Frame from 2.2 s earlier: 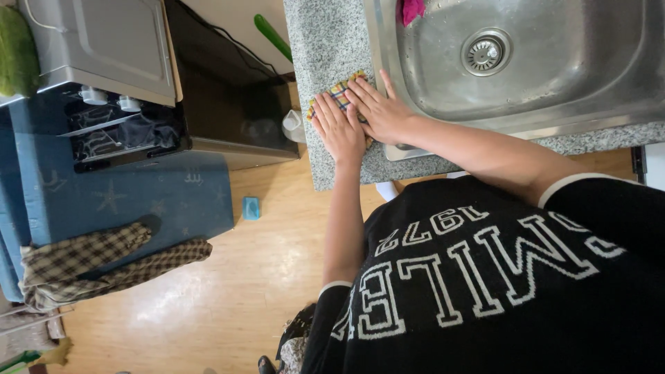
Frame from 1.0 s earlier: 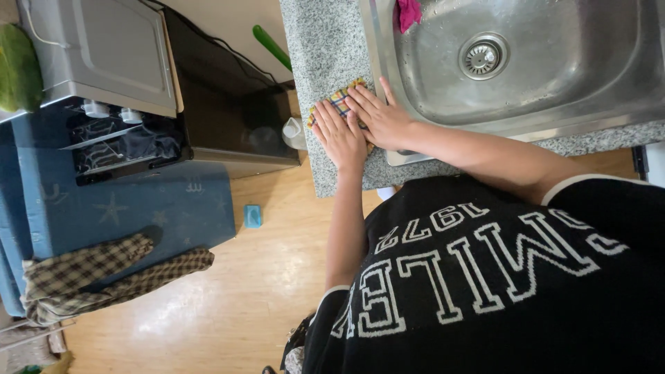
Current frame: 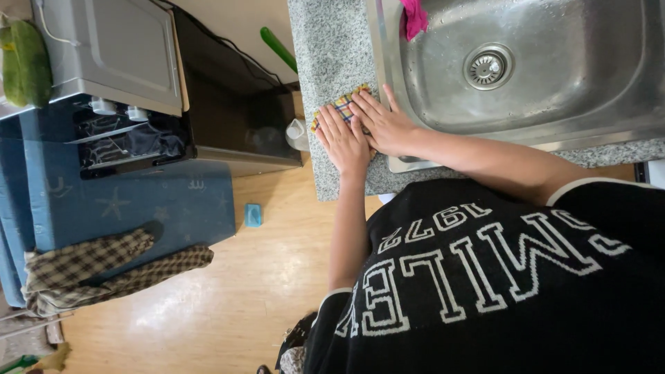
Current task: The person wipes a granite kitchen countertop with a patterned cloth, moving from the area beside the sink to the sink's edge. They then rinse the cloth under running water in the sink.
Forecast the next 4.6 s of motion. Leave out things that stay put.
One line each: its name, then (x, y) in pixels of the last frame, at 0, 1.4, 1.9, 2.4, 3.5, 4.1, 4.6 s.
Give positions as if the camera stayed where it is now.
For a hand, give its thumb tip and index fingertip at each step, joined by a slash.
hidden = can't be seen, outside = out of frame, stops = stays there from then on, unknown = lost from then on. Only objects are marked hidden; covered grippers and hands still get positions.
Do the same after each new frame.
yellow and blue plaid cloth: (346, 113) (343, 100) (338, 101) (350, 128) (346, 100) (347, 98) (348, 108)
left hand: (357, 118)/(330, 106) (350, 103)/(322, 92) (347, 106)/(320, 94) (361, 137)/(334, 124) (356, 104)/(327, 92) (356, 104)/(328, 92) (360, 115)/(332, 103)
right hand: (365, 138)/(350, 104) (351, 125)/(343, 90) (348, 124)/(341, 90) (366, 154)/(353, 118) (354, 122)/(348, 88) (355, 121)/(351, 87) (363, 132)/(351, 97)

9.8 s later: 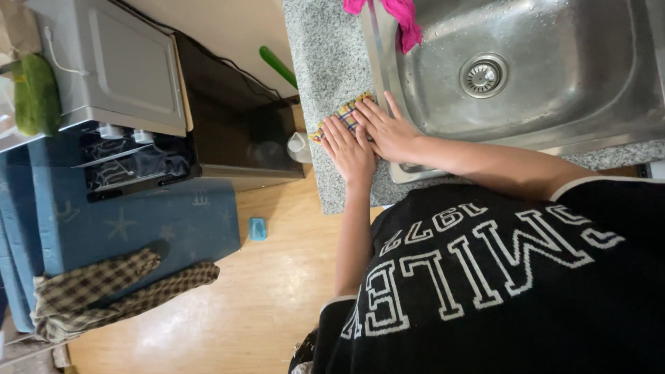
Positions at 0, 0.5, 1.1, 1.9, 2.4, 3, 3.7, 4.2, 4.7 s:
yellow and blue plaid cloth: (349, 122) (348, 121) (346, 120) (346, 119) (345, 118) (345, 118) (344, 117) (343, 110) (340, 101)
left hand: (361, 127)/(333, 117) (361, 126)/(333, 116) (359, 127)/(331, 117) (358, 125)/(330, 115) (358, 125)/(330, 115) (357, 125)/(329, 115) (356, 124)/(329, 114) (354, 112)/(325, 102) (350, 103)/(324, 93)
right hand: (366, 146)/(352, 112) (366, 145)/(352, 111) (363, 145)/(349, 111) (363, 143)/(350, 109) (363, 142)/(349, 109) (361, 142)/(348, 109) (361, 141)/(348, 108) (360, 132)/(346, 99) (356, 124)/(344, 90)

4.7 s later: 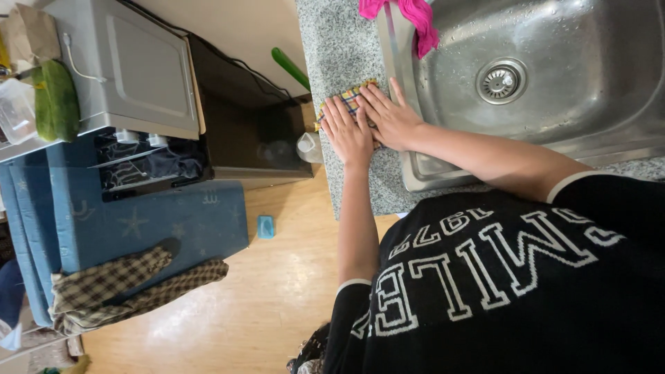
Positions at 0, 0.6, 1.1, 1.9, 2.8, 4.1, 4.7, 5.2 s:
yellow and blue plaid cloth: (352, 107) (354, 116) (355, 121) (355, 123) (353, 120) (349, 127) (347, 115) (327, 48)
left hand: (363, 110)/(336, 98) (365, 122)/(339, 111) (366, 128)/(339, 116) (366, 129)/(339, 118) (364, 128)/(339, 116) (363, 131)/(334, 120) (358, 117)/(330, 106) (338, 53)/(313, 37)
right hand: (368, 131)/(357, 97) (368, 141)/(359, 107) (372, 146)/(360, 112) (372, 148)/(360, 114) (369, 147)/(358, 112) (364, 151)/(353, 118) (361, 137)/(351, 107) (340, 70)/(334, 38)

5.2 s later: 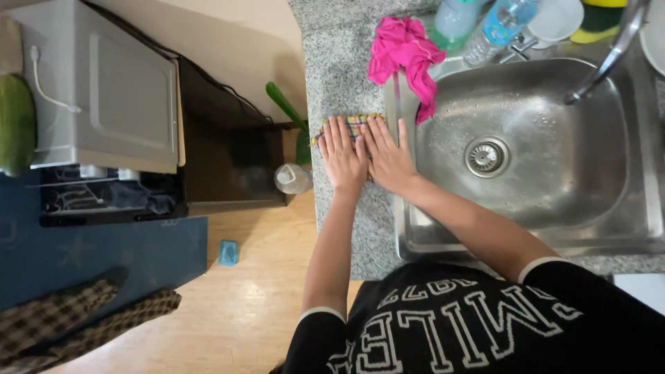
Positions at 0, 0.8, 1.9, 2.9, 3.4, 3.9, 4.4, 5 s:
yellow and blue plaid cloth: (353, 133) (351, 52) (356, 141) (365, 180) (356, 140) (352, 111) (349, 74) (348, 57)
left hand: (363, 139)/(340, 119) (356, 59)/(339, 36) (363, 153)/(342, 130) (374, 191)/(351, 168) (363, 151)/(342, 127) (358, 122)/(338, 99) (355, 84)/(336, 62) (354, 65)/(333, 44)
right hand: (363, 156)/(363, 126) (358, 75)/(358, 43) (366, 171)/(365, 138) (378, 210)/(375, 176) (366, 170)/(366, 136) (360, 138)/(360, 107) (359, 100)/(358, 68) (358, 83)/(358, 51)

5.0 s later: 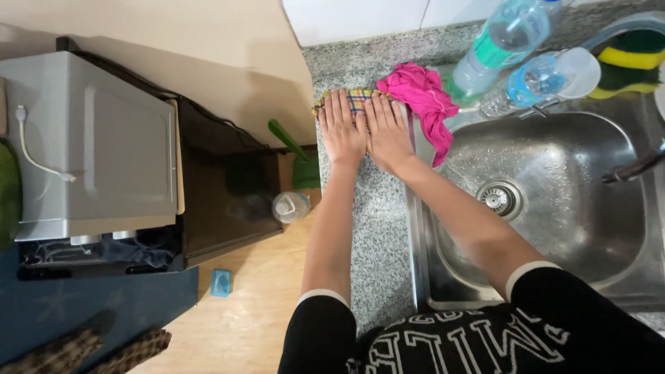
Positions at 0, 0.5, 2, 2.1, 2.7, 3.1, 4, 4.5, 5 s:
yellow and blue plaid cloth: (356, 106) (362, 186) (388, 246) (387, 237) (384, 239) (380, 294) (359, 293) (351, 239) (362, 309)
left hand: (362, 114)/(342, 92) (371, 195)/(348, 173) (396, 250)/(371, 226) (395, 242)/(371, 218) (393, 247)/(369, 226) (391, 304)/(377, 285) (375, 303)/(356, 284) (360, 251)/(340, 230) (389, 335)/(364, 305)
right hand: (365, 132)/(367, 102) (372, 212)/(373, 181) (398, 273)/(400, 242) (396, 264)/(398, 233) (397, 271)/(398, 239) (390, 310)/(392, 296) (381, 316)/(371, 290) (364, 269)/(356, 238) (391, 333)/(376, 321)

